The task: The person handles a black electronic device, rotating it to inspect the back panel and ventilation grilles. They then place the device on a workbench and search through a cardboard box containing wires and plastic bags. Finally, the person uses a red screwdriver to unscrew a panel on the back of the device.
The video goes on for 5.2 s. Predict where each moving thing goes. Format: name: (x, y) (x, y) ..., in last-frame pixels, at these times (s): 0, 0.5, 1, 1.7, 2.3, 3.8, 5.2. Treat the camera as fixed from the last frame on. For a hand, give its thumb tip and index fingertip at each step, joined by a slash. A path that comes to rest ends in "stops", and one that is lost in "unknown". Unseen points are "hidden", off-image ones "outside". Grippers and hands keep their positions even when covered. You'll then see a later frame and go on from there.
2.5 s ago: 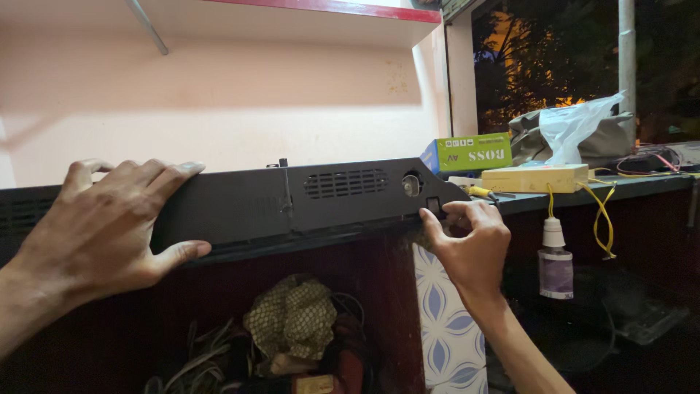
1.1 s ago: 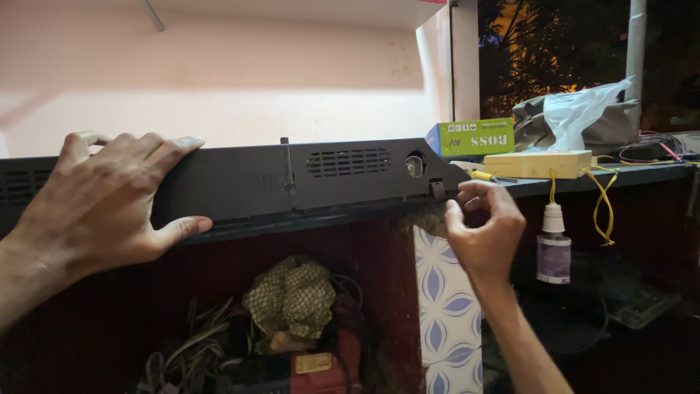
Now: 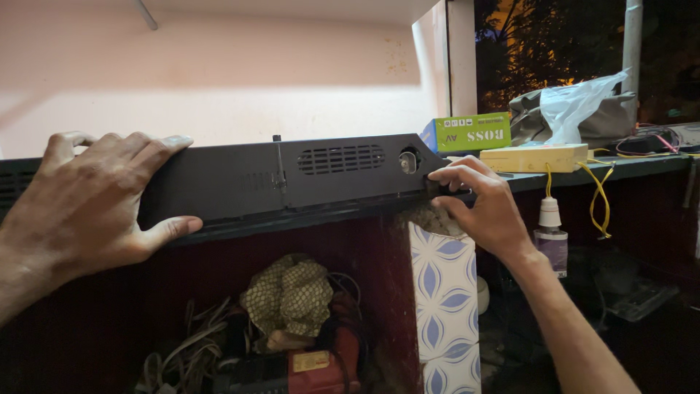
left hand: (193, 232)/(166, 143) (192, 231)/(167, 142) (186, 228)/(163, 144) (179, 229)/(163, 151) (167, 244)/(152, 143) outside outside
right hand: (434, 203)/(433, 177) (438, 194)/(433, 176) (443, 193)/(436, 176) (443, 193)/(436, 175) (444, 209)/(461, 136) (454, 181)/(445, 158) (440, 203)/(444, 154)

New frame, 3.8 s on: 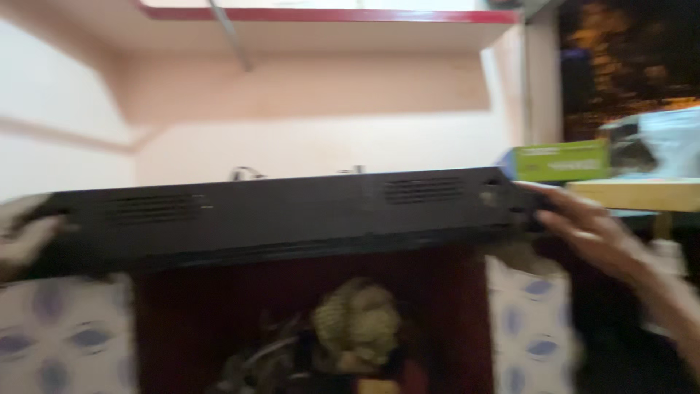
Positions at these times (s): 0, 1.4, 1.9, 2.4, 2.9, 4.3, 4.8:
left hand: (57, 223)/(53, 207) (38, 199)/(51, 197) (46, 200)/(51, 192) (43, 201)/(42, 189) (48, 204)/(49, 196) (204, 278)/(182, 175) (274, 278)/(285, 210)
right hand: (540, 216)/(529, 191) (524, 239)/(528, 187) (420, 253)/(428, 249) (366, 239)/(372, 242) (371, 243)/(376, 246) (385, 256)/(389, 184) (372, 259)/(368, 192)

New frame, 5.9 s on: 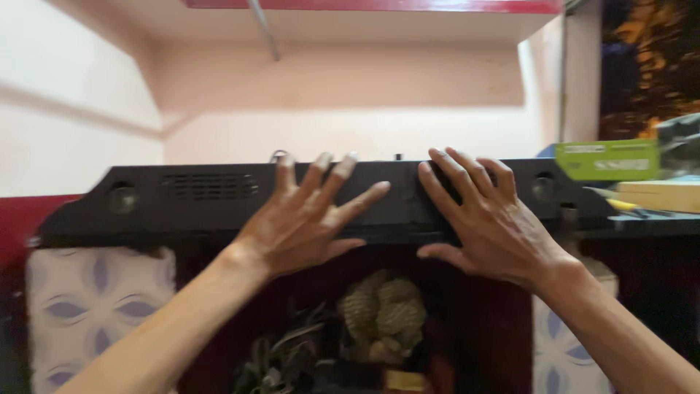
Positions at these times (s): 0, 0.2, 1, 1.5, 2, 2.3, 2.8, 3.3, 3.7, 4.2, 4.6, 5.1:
black TV with vented back cover: (337, 199) (336, 199) (338, 198) (338, 200) (337, 199) (340, 199) (355, 200) (334, 204) (326, 202) (283, 198) (264, 197) (263, 199)
left hand: (362, 249)/(384, 184) (352, 249)/(371, 179) (375, 248)/(382, 170) (402, 247)/(387, 151) (356, 249)/(366, 167) (352, 249)/(333, 155) (227, 242)/(215, 157) (200, 260)/(175, 149) (173, 265)/(159, 148) (82, 260)/(75, 199) (75, 256)/(60, 199) (83, 248)/(64, 199)
right hand: (423, 254)/(435, 165) (483, 251)/(501, 147) (467, 225)/(472, 152) (455, 232)/(472, 154) (390, 239)/(405, 144) (369, 222)/(391, 156) (369, 255)/(372, 151) (286, 231)/(307, 144) (240, 230)/(272, 157) (165, 224)/(212, 171) (168, 210)/(231, 180) (176, 212)/(226, 178)

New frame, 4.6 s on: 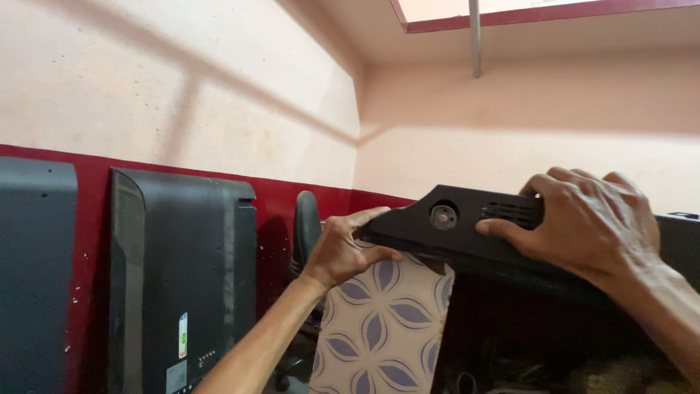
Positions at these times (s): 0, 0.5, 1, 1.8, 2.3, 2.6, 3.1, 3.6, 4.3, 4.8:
black TV with vented back cover: (612, 252) (609, 253) (605, 250) (603, 249) (597, 248) (603, 251) (697, 267) (697, 268) outside outside
left hand: (400, 260)/(390, 208) (403, 254)/(388, 207) (414, 260)/(394, 200) (421, 258)/(390, 202) (420, 258)/(391, 203) (419, 256)/(393, 208) (445, 276)/(425, 180) (466, 280)/(456, 171) (510, 274)/(543, 194) (615, 318)/(644, 207)
right hand: (484, 238)/(542, 218) (487, 241)/(538, 215) (492, 237)/(543, 215) (479, 235)/(528, 212) (485, 232)/(534, 216) (483, 234)/(531, 213) (587, 305)/(599, 204) (590, 307)/(620, 188) (614, 309)/(655, 176) (674, 341)/outside

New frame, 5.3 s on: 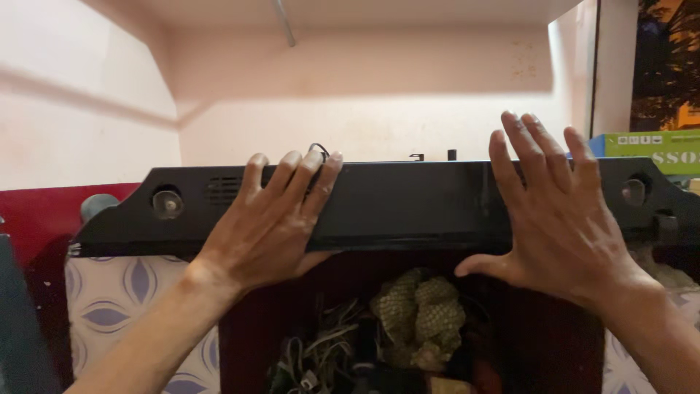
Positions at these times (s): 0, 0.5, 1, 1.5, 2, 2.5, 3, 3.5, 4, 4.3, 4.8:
black TV with vented back cover: (394, 205) (395, 204) (388, 203) (391, 202) (388, 203) (404, 199) (411, 197) (415, 200) (418, 200) (412, 202) (418, 201)
left hand: (343, 257)/(331, 155) (365, 259)/(381, 166) (361, 259)/(379, 165) (385, 254)/(379, 158) (376, 251)/(371, 162) (400, 247)/(394, 154) (402, 243)/(400, 158) (405, 245)/(413, 154) (425, 238)/(432, 150) (397, 237)/(408, 155) (400, 241)/(406, 157)
right hand: (461, 272)/(497, 138) (451, 260)/(488, 148) (498, 269)/(557, 140) (496, 256)/(533, 152) (663, 254)/outside (671, 238)/outside (648, 241)/(698, 178) (655, 244)/outside (688, 235)/outside (691, 232)/outside (671, 246)/outside

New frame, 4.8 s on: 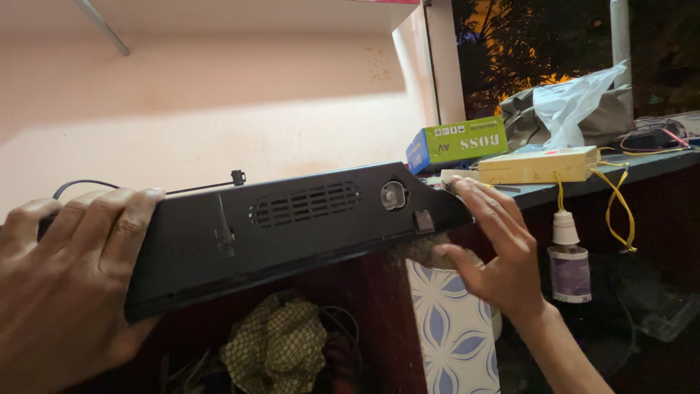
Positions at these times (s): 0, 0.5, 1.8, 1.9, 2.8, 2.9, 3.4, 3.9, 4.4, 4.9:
left hand: (166, 300)/(141, 193) (157, 303)/(141, 196) (164, 305)/(143, 193) (163, 304)/(143, 193) (159, 309)/(141, 194) (158, 307)/(143, 194) (154, 309)/(139, 195) (157, 309)/(141, 193) (166, 310)/(142, 191) (165, 309)/(142, 192)
right hand: (434, 244)/(453, 189) (427, 235)/(423, 204) (436, 225)/(432, 218) (436, 229)/(431, 220) (432, 240)/(430, 214) (433, 240)/(434, 213) (423, 241)/(421, 210) (427, 225)/(431, 209) (423, 238)/(427, 207) (421, 243)/(427, 210)

